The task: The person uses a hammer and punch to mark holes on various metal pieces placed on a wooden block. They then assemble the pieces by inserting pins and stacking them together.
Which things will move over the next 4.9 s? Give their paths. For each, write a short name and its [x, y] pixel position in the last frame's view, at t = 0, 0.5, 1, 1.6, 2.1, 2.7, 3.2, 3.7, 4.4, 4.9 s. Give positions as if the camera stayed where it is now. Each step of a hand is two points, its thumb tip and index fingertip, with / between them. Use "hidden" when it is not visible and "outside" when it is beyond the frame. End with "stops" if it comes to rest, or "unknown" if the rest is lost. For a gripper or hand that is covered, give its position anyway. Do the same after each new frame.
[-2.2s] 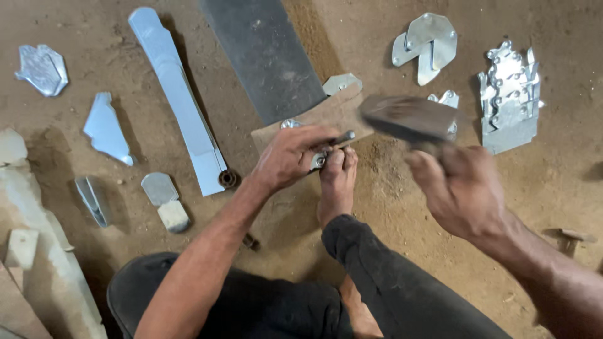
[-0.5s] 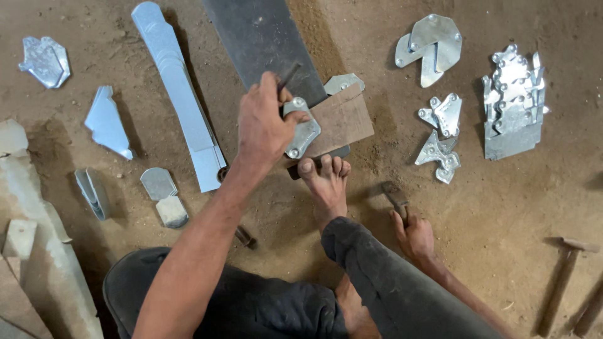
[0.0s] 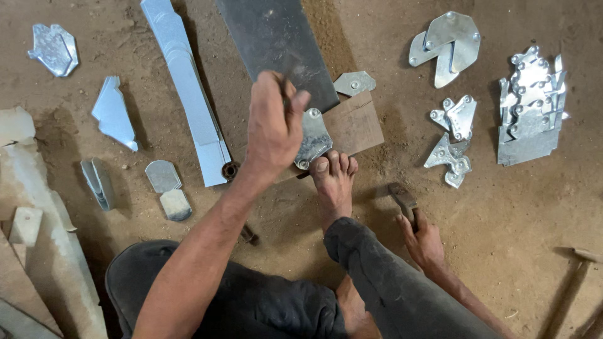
wooden-handled hammer: [407, 206] [396, 182] [436, 121] [437, 111] [459, 126] [413, 117] [424, 120] [421, 142] [469, 122] [390, 134]
steel punch: [285, 92] [321, 107] [334, 107] [335, 112] [339, 116] [342, 120] [345, 124] [325, 104] [331, 116] [329, 123]
left hand: [308, 94]/[292, 93] [320, 111]/[330, 106] [314, 117]/[329, 101] [317, 120]/[333, 108] [318, 123]/[340, 111] [316, 129]/[338, 115] [319, 131]/[342, 116] [317, 111]/[327, 98] [317, 121]/[330, 112] [318, 127]/[330, 117]
right hand: [402, 217]/[410, 215] [399, 194]/[403, 202] [410, 131]/[406, 158] [424, 129]/[425, 160] [419, 140]/[417, 159] [430, 143]/[428, 175] [431, 145]/[434, 178] [420, 160]/[420, 191] [459, 140]/[444, 171] [402, 154]/[411, 191]

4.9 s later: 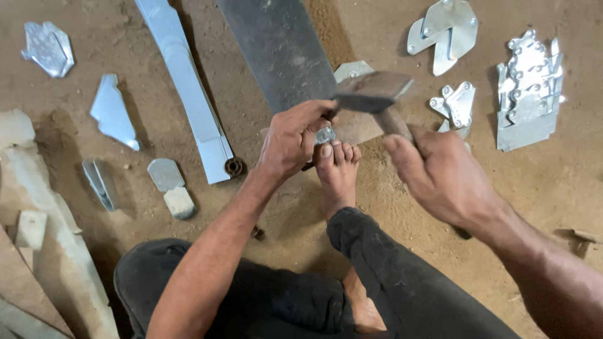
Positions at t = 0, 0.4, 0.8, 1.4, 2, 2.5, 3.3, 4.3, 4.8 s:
wooden-handled hammer: [392, 122] [426, 197] [442, 188] [417, 182] [415, 139] [453, 169] hidden [433, 215] [433, 215]
steel punch: [330, 114] [292, 79] [355, 119] [303, 106] [314, 115] [319, 122] [295, 121] [252, 104] [269, 96]
triangular metal plate with holes: [323, 135] [317, 123] [332, 137] [469, 104] stops
thin wooden board: [347, 125] [347, 125] [347, 125] [347, 125] [347, 125] [347, 125] [338, 114] [300, 98] [311, 97]
small hexagonal metal plate: [353, 72] [353, 72] [353, 72] [353, 72] [353, 72] [353, 72] [353, 72] [356, 74] [377, 81]
left hand: [319, 119]/[330, 108] [308, 119]/[288, 100] [328, 113]/[350, 106] [304, 118]/[315, 105] [310, 124]/[317, 117] [311, 127]/[320, 119] [313, 142]/[301, 126] [289, 150]/[252, 95] [296, 145]/[272, 85]
right hand: [404, 142]/[414, 179] [426, 210]/[416, 234] [442, 206]/[423, 224] [413, 197]/[413, 227] [442, 159]/[414, 160] [439, 182]/[417, 179] [358, 157]/[363, 126] [367, 78]/[370, 53] [373, 90]/[372, 84]

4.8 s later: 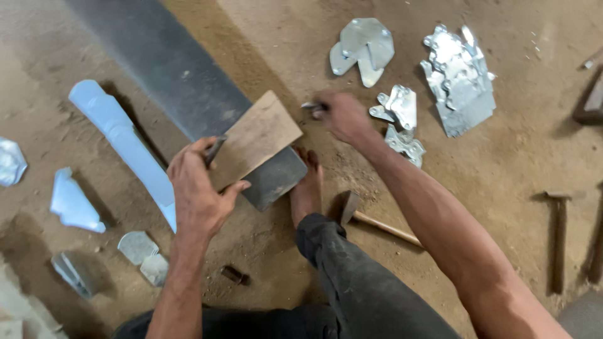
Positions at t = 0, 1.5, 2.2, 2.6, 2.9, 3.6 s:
steel punch: [213, 151] [243, 205] [236, 202] [233, 199] [241, 201] [253, 207]
thin wooden board: [251, 141] [251, 154] stops
small hexagonal metal plate: [314, 107] [271, 215] [279, 205] [348, 136] [330, 143] [330, 143]
small hexagonal metal plate: hidden [275, 215] [267, 207] [265, 210] [273, 210] [278, 227]
left hand: [253, 187]/[212, 141] [284, 246]/[259, 221] [280, 232]/[256, 213] [273, 235]/[256, 210] [279, 238]/[261, 210] [285, 255]/[281, 201]
right hand: [316, 114]/[315, 109] [281, 234]/[267, 191] [296, 210]/[300, 202] [356, 144]/[349, 137] [304, 205]/[296, 173] [285, 250]/[263, 219]

